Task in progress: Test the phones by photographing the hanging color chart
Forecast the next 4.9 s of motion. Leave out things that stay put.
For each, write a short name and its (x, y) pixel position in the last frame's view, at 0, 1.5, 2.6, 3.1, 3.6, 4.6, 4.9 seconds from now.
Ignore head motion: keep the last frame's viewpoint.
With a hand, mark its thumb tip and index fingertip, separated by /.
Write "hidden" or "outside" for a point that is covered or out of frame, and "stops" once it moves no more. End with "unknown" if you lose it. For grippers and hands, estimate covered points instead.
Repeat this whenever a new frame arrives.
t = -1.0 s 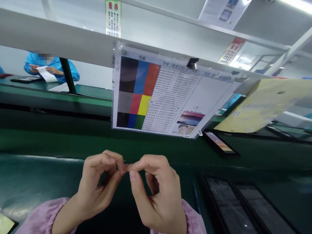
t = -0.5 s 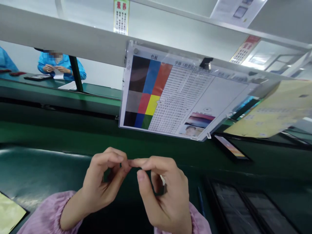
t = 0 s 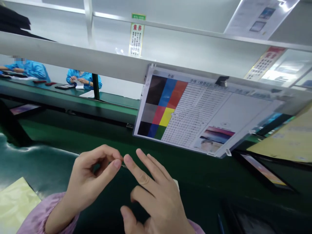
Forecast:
left hand: (119, 157)/(118, 162) (116, 159)/(113, 167) (118, 160)/(117, 167) (117, 159)/(117, 166) (120, 160)/(121, 164) (127, 182)/(128, 177) (127, 183)/(130, 176)
right hand: (129, 196)/(134, 206) (125, 186)/(127, 194) (130, 184)/(128, 193) (130, 185)/(128, 192) (138, 186)/(128, 188) (135, 202)/(132, 204) (133, 208)/(133, 207)

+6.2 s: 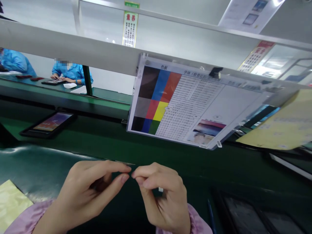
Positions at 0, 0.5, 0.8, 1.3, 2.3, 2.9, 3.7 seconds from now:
left hand: (122, 171)/(128, 169) (128, 170)/(130, 169) (128, 170)/(130, 170) (127, 168)/(129, 170) (127, 166)/(128, 165) (131, 167)/(131, 168) (129, 165)/(130, 164)
right hand: (145, 177)/(142, 186) (141, 175)/(142, 190) (141, 175)/(140, 187) (141, 175)/(142, 187) (140, 176)/(143, 176) (142, 168)/(142, 168) (140, 170)/(151, 180)

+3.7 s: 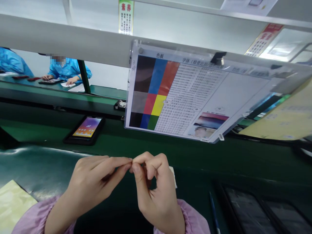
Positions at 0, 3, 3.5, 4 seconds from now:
black tablet phone: (87, 128) (108, 131) (110, 151) (122, 215)
black tray: (86, 131) (112, 135) (118, 155) (129, 214)
right hand: (138, 167)/(149, 177) (119, 145)/(119, 146) (131, 168)/(129, 167) outside/(147, 218)

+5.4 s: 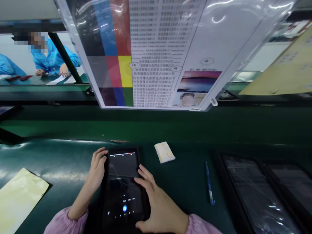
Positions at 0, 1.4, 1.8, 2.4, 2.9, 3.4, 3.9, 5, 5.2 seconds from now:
black tablet phone: (123, 189) (129, 144) (114, 160) (114, 160) (111, 162) (108, 164) (105, 167) (109, 166) (108, 167)
left hand: (104, 154)/(108, 153) (110, 206)/(72, 142) (103, 201)/(73, 156) (104, 201)/(75, 162) (104, 203)/(77, 168) (104, 201)/(79, 165) (102, 202)/(78, 167) (102, 203)/(80, 168) (103, 206)/(80, 167)

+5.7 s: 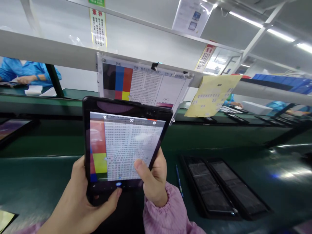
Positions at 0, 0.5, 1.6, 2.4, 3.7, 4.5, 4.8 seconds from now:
black tablet phone: (124, 148) (125, 145) (110, 162) (115, 185) stops
small white block: hidden hidden (140, 153) (140, 158) (129, 156) stops
left hand: (112, 179)/(99, 152) (106, 183)/(106, 157) (88, 174)/(98, 165) (94, 201)/(91, 195) (108, 219)/(90, 188) (106, 228)/(92, 187) (107, 224)/(92, 187)
right hand: (138, 156)/(138, 134) (138, 156)/(138, 133) (133, 150)/(123, 146) (138, 160)/(140, 150) (128, 162)/(134, 158) stops

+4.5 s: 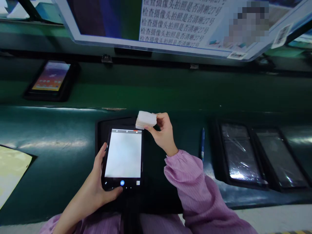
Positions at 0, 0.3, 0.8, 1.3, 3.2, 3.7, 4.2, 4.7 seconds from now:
black tablet phone: (124, 157) (124, 156) (123, 157) (127, 163) (176, 127) (213, 55) stops
black tray: (118, 159) (118, 159) (118, 159) (118, 159) (164, 130) (213, 64) stops
small white block: (146, 120) (145, 121) (165, 114) (177, 124) outside stops
left hand: (120, 181)/(103, 144) (121, 178)/(103, 145) (119, 185)/(105, 144) (119, 179)/(103, 144) (139, 158)/(126, 126) (151, 100)/(144, 86) (120, 103)/(112, 91) (113, 92)/(108, 86)
right hand: (144, 125)/(153, 119) (144, 126)/(153, 120) (163, 116)/(169, 107) (176, 120)/(177, 108) (167, 117)/(161, 110) (178, 111)/(179, 101) (168, 115)/(166, 107) (164, 113)/(161, 108)

